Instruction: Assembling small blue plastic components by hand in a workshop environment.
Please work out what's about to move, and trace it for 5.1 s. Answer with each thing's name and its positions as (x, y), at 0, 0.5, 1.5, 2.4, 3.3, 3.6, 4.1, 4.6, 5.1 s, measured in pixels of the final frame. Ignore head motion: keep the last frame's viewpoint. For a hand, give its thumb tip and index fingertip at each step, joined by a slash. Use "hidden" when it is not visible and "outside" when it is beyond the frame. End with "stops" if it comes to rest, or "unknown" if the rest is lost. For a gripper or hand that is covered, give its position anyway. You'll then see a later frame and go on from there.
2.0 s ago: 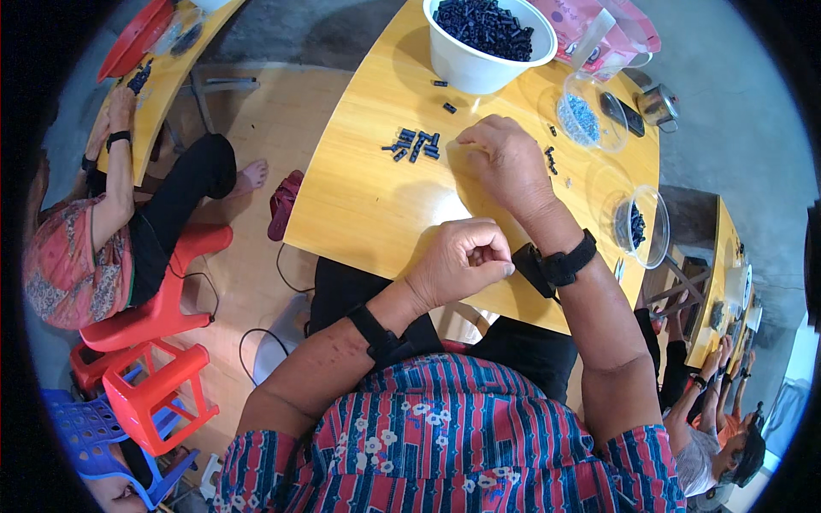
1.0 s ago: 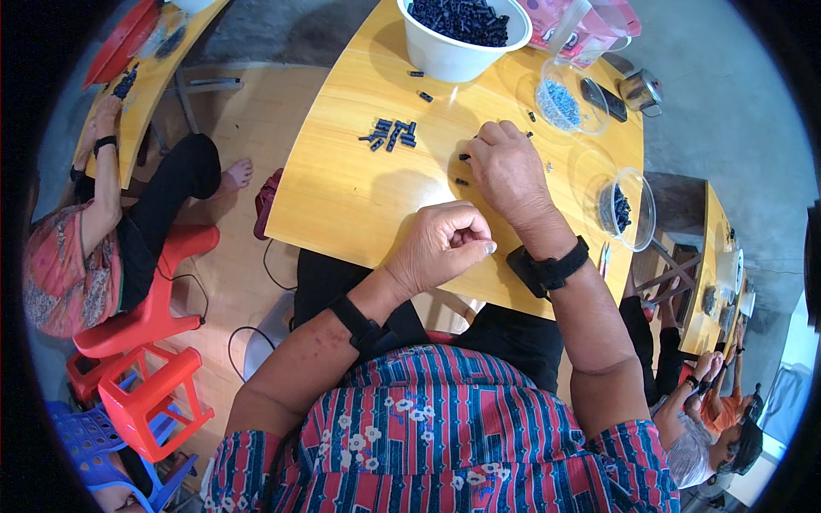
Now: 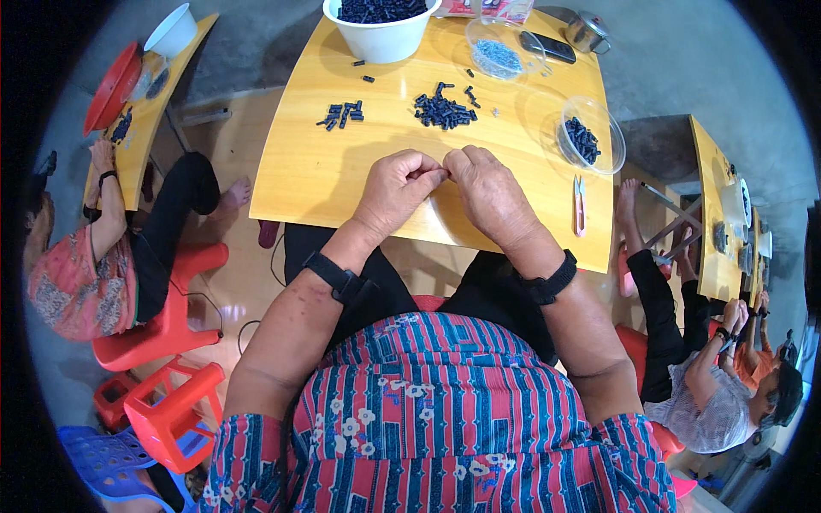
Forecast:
right hand: (458, 178)/(455, 171) (455, 173)/(451, 168) (508, 116)/(502, 115) (515, 143)/(512, 140) (454, 168)/(444, 167) (453, 169)/(445, 170) (452, 176)/(443, 171) (440, 190)/(446, 171) (452, 180)/(453, 164)

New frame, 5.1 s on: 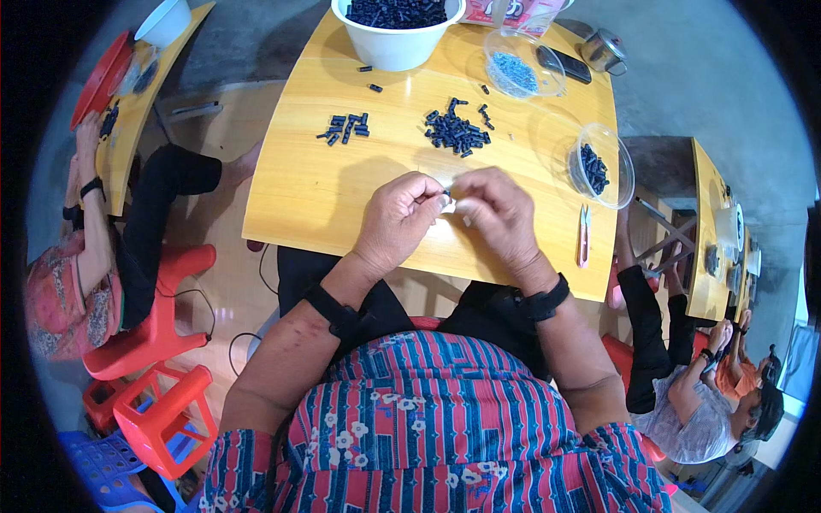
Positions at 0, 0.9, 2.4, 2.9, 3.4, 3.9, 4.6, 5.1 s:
dark blue plastic connector piece: (466, 154) (465, 190) (451, 188) (460, 186) (458, 188) stops
right hand: (459, 206)/(461, 189) (468, 191)/(476, 189) (455, 196)/(451, 186) (470, 184)/(461, 181) (464, 183)/(462, 181) (465, 188)/(468, 185) (451, 205)/(452, 181) (448, 207)/(452, 183)

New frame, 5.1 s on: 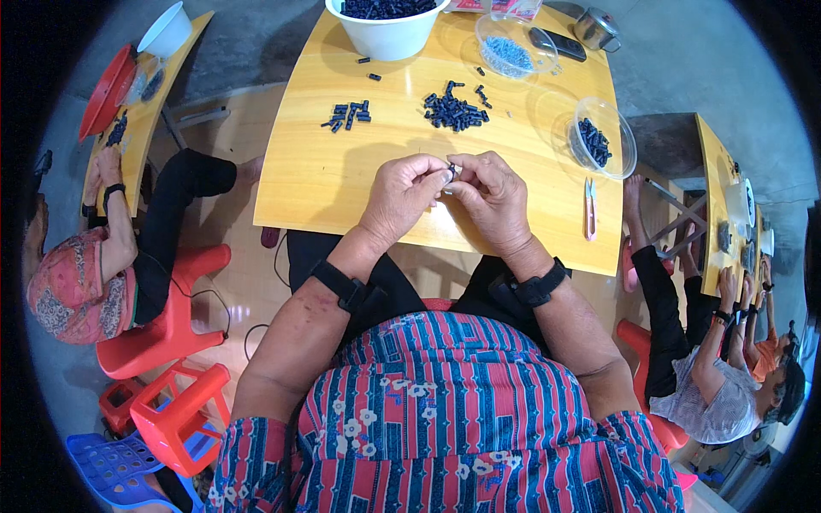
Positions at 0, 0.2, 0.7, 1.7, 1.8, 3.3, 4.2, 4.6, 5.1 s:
dark blue plastic sleeve: hidden hidden hidden hidden hidden hidden (468, 166) (450, 180) (454, 181)
tiny light blue insert: (508, 115) (508, 115) (508, 115) (508, 115) (508, 115) (508, 115) (508, 115) (508, 115) (498, 129)
left hand: (446, 174)/(448, 179) (445, 175)/(448, 180) (446, 179)/(445, 179) (462, 198)/(458, 164) (463, 200)/(460, 165) (454, 194)/(459, 168) (451, 183)/(455, 169) (449, 187)/(446, 187) (452, 188)/(449, 187)
right hand: (451, 185)/(453, 162) (463, 172)/(455, 164) (461, 175)/(458, 168) (448, 195)/(451, 165) (448, 196)/(451, 166) (529, 134)/(523, 119) (469, 178)/(473, 158) (464, 191)/(463, 172) (513, 117)/(516, 120)

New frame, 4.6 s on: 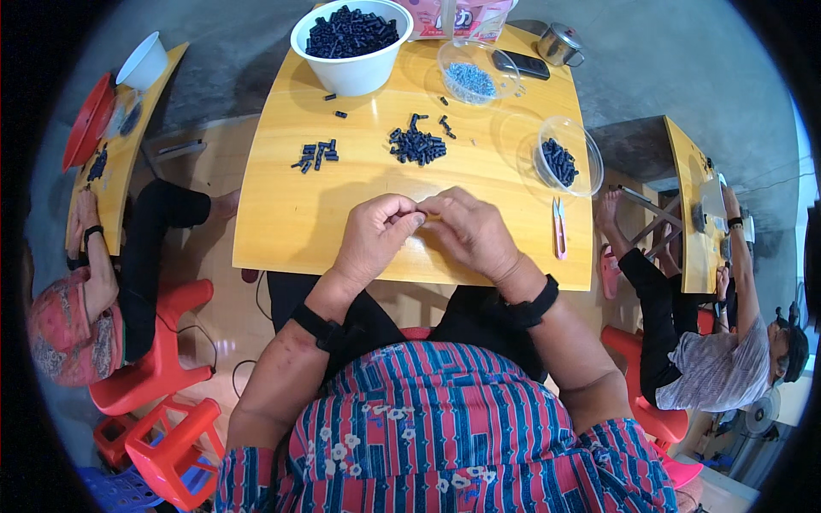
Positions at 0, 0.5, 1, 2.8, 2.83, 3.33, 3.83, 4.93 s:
tiny light blue insert: (472, 141) (462, 157) (453, 173) hidden hidden hidden hidden hidden
right hand: (433, 222)/(431, 204) (479, 142)/(482, 145) (468, 174)/(467, 172) (437, 214)/(433, 220) (437, 214)/(433, 219) (430, 228)/(430, 208) (433, 231)/(428, 209) (463, 121)/(448, 106)

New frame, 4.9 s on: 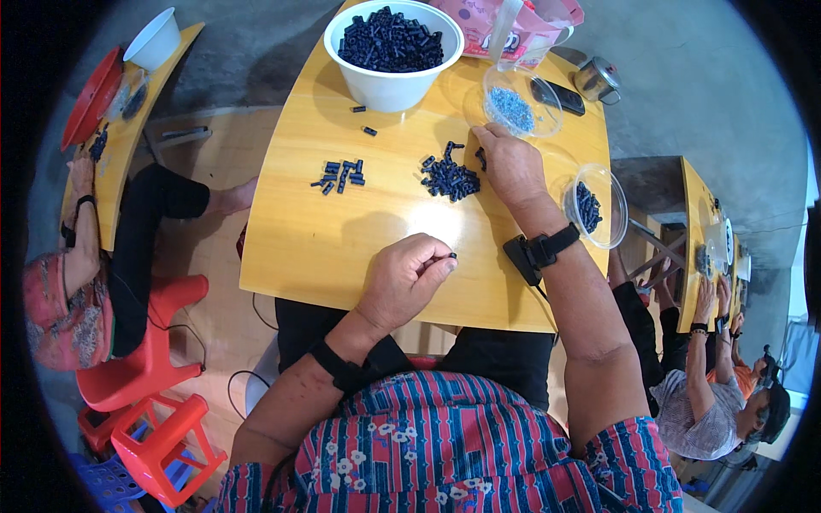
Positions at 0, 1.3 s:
dark blue plastic connector piece: (475, 130) (466, 240)
right hand: (493, 151)/(479, 133) (473, 241)/(464, 234)

